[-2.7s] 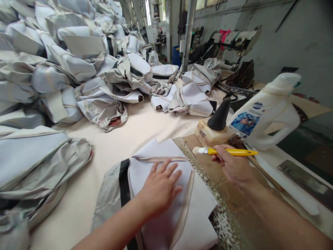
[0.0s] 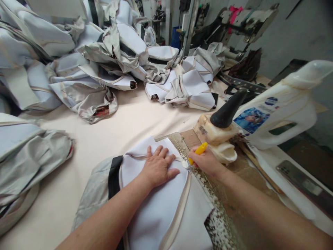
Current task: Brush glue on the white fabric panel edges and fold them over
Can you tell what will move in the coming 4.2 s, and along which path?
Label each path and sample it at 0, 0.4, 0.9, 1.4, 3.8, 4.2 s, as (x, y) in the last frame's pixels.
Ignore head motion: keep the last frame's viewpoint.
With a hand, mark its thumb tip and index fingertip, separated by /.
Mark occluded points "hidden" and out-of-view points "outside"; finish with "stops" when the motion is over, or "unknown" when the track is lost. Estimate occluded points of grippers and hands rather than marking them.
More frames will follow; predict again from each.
yellow-handled glue brush: (198, 152) (202, 153) (210, 160) (206, 163) hidden (161, 140)
white and grey fabric bag panel with black band: (148, 196) (148, 196) (145, 194) (144, 196) outside outside
left hand: (179, 172)/(176, 158) (179, 171)/(176, 157) (192, 193)/(190, 171) (194, 208)/(193, 185) unknown
right hand: (190, 154)/(193, 160) (193, 155)/(197, 161) (198, 157)/(197, 164) (199, 160)/(198, 167) unknown

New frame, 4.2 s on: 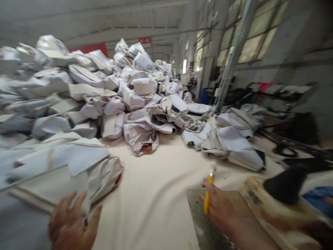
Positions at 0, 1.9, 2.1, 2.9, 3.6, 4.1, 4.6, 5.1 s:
yellow-handled glue brush: (209, 192) hidden hidden outside outside outside outside (292, 239)
white and grey fabric bag panel: (232, 146) hidden hidden (186, 249) outside outside outside outside

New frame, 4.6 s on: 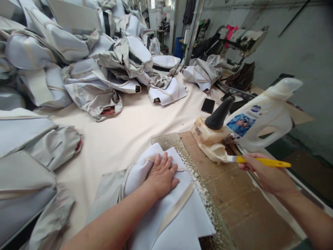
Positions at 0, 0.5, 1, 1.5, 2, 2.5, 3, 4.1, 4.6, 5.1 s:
yellow-handled glue brush: (225, 157) (207, 149) (190, 148) (187, 147) (197, 160) (203, 165) (206, 170) (215, 186) (228, 214) (238, 241)
white and grey fabric bag panel: (156, 201) (156, 198) (154, 199) (154, 201) (155, 203) (155, 203) (153, 203) (151, 204) (150, 204) (149, 202)
left hand: (180, 182)/(177, 166) (179, 182)/(177, 167) (179, 182)/(177, 167) (179, 182)/(177, 167) (179, 182)/(175, 167) (179, 182)/(175, 167) (185, 184)/(181, 171) (196, 230)/(194, 214) stops

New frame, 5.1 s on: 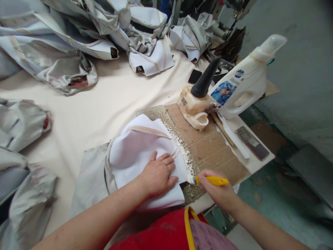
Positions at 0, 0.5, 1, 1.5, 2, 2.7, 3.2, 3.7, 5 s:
yellow-handled glue brush: (209, 181) (217, 189) (220, 163) (174, 117) (200, 105) (215, 115) (174, 111) (160, 111) (173, 116)
white and grey fabric bag panel: (135, 167) (136, 165) (147, 170) (145, 166) (132, 139) (137, 157) (141, 154) (140, 154) (142, 160)
left hand: (177, 179)/(177, 171) (178, 180)/(178, 170) (134, 139)/(131, 128) (130, 142)/(128, 124) (110, 114)/(104, 77) (151, 194)/(158, 187) (158, 141)/(157, 132) stops
right hand: (201, 176)/(204, 186) (205, 182)/(204, 189) (213, 156)/(209, 159) (169, 116)/(168, 120) (193, 99)/(190, 104) (211, 108)/(204, 115) (166, 110)/(167, 116) (155, 111)/(159, 116) (166, 118)/(171, 124)

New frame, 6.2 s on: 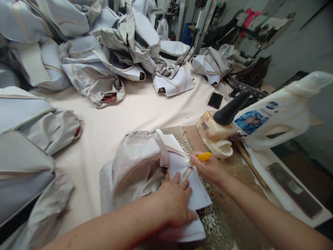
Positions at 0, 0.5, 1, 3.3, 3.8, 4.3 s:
yellow-handled glue brush: (200, 158) (203, 157) (211, 168) hidden (167, 97) (165, 92)
white and grey fabric bag panel: (153, 181) (154, 179) (155, 178) outside outside hidden
right hand: (192, 156)/(195, 165) (194, 154)/(197, 163) (202, 163)/(202, 172) unknown

